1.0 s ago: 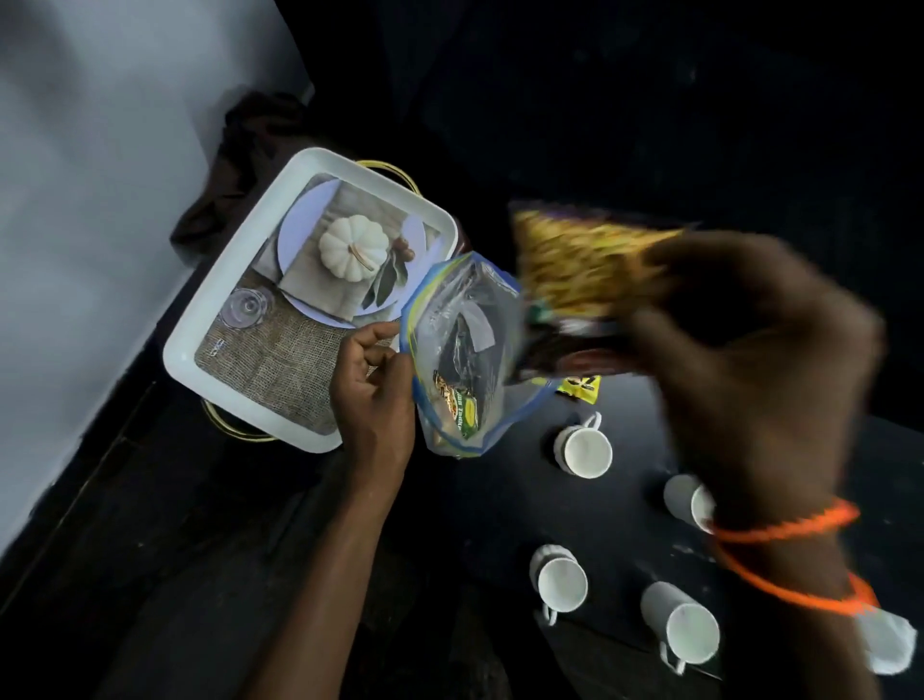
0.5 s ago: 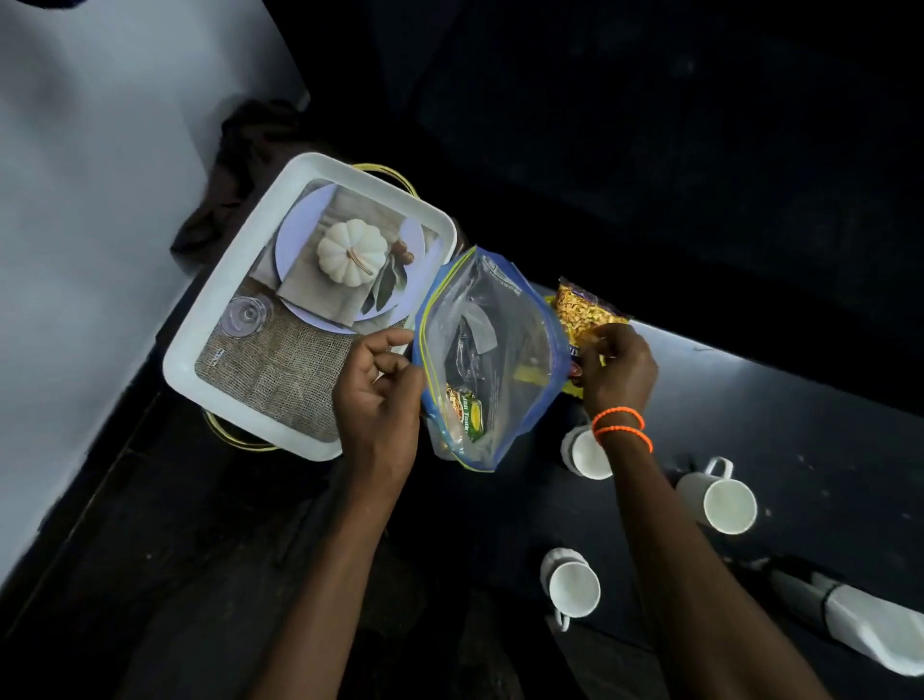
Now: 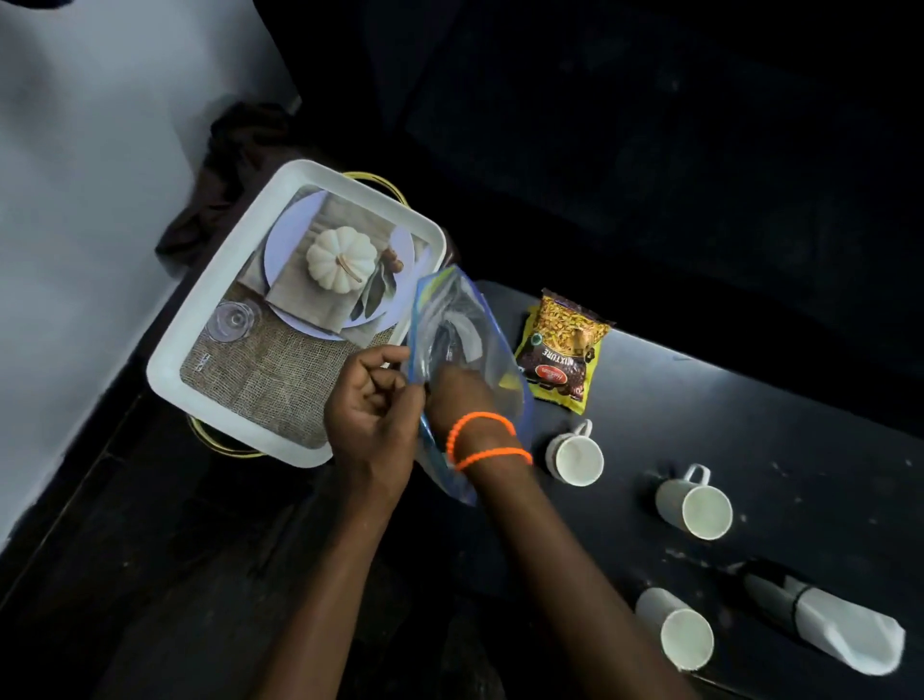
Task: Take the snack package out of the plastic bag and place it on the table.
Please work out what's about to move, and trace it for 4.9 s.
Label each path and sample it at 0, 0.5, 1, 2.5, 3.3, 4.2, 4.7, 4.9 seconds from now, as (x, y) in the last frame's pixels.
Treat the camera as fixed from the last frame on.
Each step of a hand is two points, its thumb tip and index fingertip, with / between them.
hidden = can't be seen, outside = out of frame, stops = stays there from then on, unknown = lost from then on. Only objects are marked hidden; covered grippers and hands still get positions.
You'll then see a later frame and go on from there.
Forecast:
clear zip bag with blue seal: (465, 361) (427, 381) (416, 387) (718, 402) outside outside hidden hidden
green snack packet: (463, 382) (475, 348) (484, 319) (488, 365) stops
left hand: (413, 382)/(405, 352) (376, 379)/(370, 358) (332, 376)/(326, 351) (734, 397)/(759, 387) outside outside outside (682, 381)/(690, 368)
right hand: (423, 387)/(447, 364) (442, 399)/(446, 356) (519, 354)/(492, 310) (792, 487)/(837, 427) outside outside outside (792, 450)/(835, 422)

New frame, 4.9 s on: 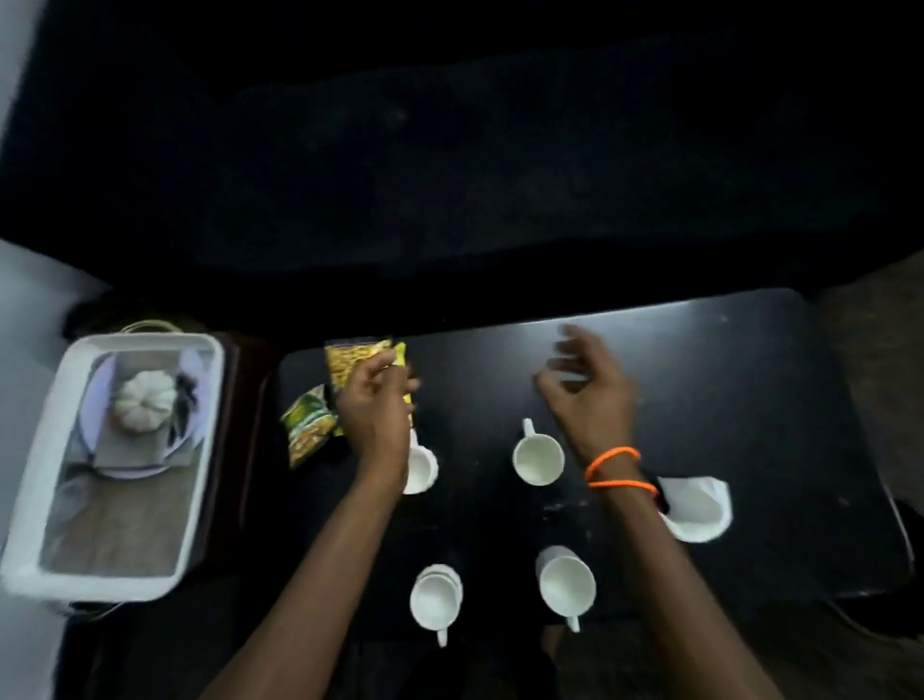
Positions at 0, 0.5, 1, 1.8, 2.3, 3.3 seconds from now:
brown and orange mixture snack packet: (355, 369) (370, 375) (459, 366) (453, 370) (468, 371) (468, 371)
green snack packet: (309, 424) (309, 424) (309, 424) (309, 424) (307, 430) (554, 350)
left hand: (400, 370)/(401, 357) (352, 359)/(335, 349) (454, 366)/(437, 329) (419, 365)/(412, 339) (303, 422)/(309, 433) (500, 357)/(495, 328)
right hand: (537, 377)/(560, 336) (362, 376)/(390, 364) (454, 372)/(483, 350) (451, 371)/(457, 339) (313, 434)/(327, 423) (541, 371)/(559, 319)

